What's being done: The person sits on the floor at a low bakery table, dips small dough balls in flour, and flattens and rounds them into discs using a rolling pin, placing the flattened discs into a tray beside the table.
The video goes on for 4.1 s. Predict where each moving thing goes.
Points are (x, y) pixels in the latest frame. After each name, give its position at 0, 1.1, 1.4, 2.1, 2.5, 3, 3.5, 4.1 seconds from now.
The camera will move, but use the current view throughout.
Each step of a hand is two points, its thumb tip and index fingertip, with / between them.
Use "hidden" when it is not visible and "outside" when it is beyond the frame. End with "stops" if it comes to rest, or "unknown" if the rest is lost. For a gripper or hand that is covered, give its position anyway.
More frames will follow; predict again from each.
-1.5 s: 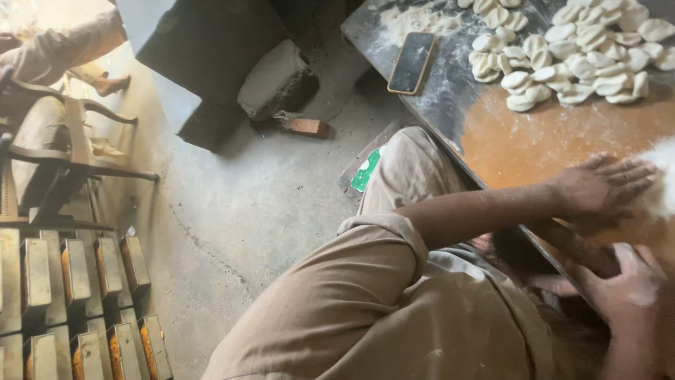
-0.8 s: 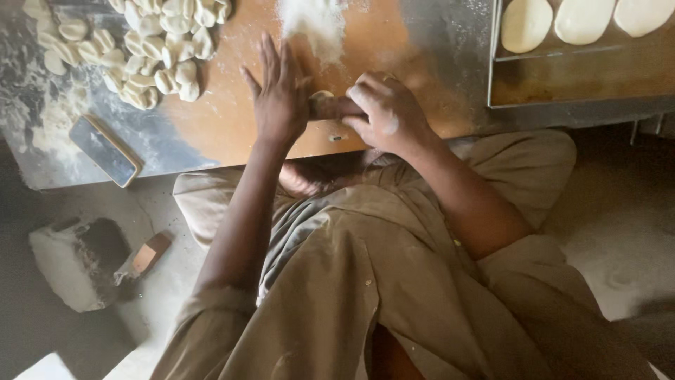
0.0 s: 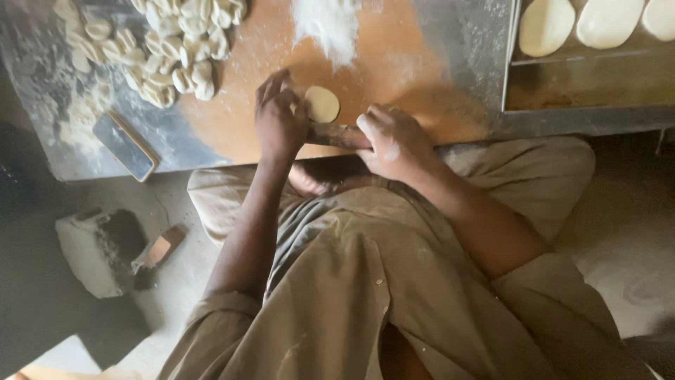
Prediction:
wooden rolling pin: (340, 136) (336, 144) (308, 152) (368, 66) (335, 145) (343, 158) (349, 118) (348, 141)
small dough piece: (322, 103) outside hidden hidden hidden hidden hidden hidden
small dough piece: hidden hidden hidden (202, 77) (202, 54) (345, 59) (339, 97) (334, 106)
left hand: (304, 97)/(299, 100) (412, 9)/(410, 14) unknown
right hand: (361, 149)/(364, 129) (357, 146)/(348, 121) (350, 149)/(342, 130) (388, 92)/(399, 69) (359, 151)/(357, 128) (365, 149)/(362, 134) (360, 125)/(368, 108) (371, 148)/(374, 127)

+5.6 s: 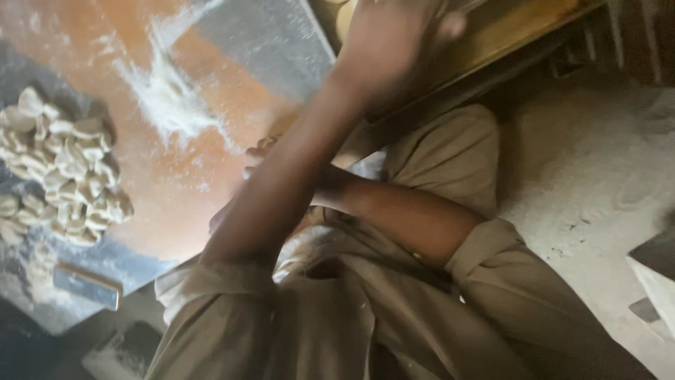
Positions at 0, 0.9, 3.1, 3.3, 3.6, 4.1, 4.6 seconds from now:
wooden rolling pin: (224, 216) (234, 165) hidden (254, 195) (244, 140) (249, 202) (250, 205)
small dough piece: hidden hidden hidden hidden hidden (151, 157) (195, 137)
left hand: (436, 31)/(430, 2) (142, 192)/(140, 182) unknown
right hand: (269, 192)/(257, 177) (265, 168)/(253, 143) (285, 189)/(272, 175) (280, 195)/(272, 170) (272, 143)/(284, 133) (276, 196)/(257, 178) (278, 196)/(257, 176)

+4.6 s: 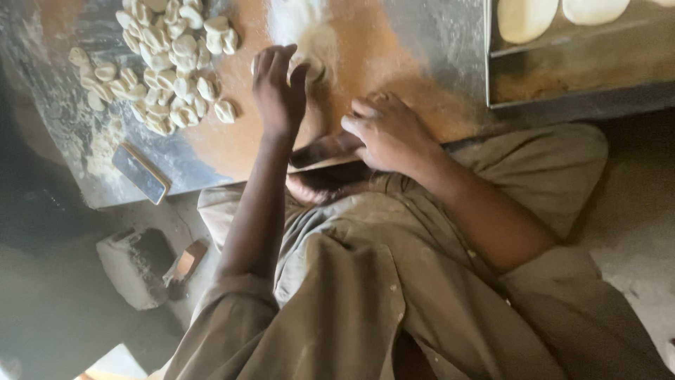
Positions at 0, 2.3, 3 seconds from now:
wooden rolling pin: (331, 148) (348, 138) (330, 142)
left hand: (301, 68)/(297, 52) (330, 10)/outside (281, 58)/(281, 40)

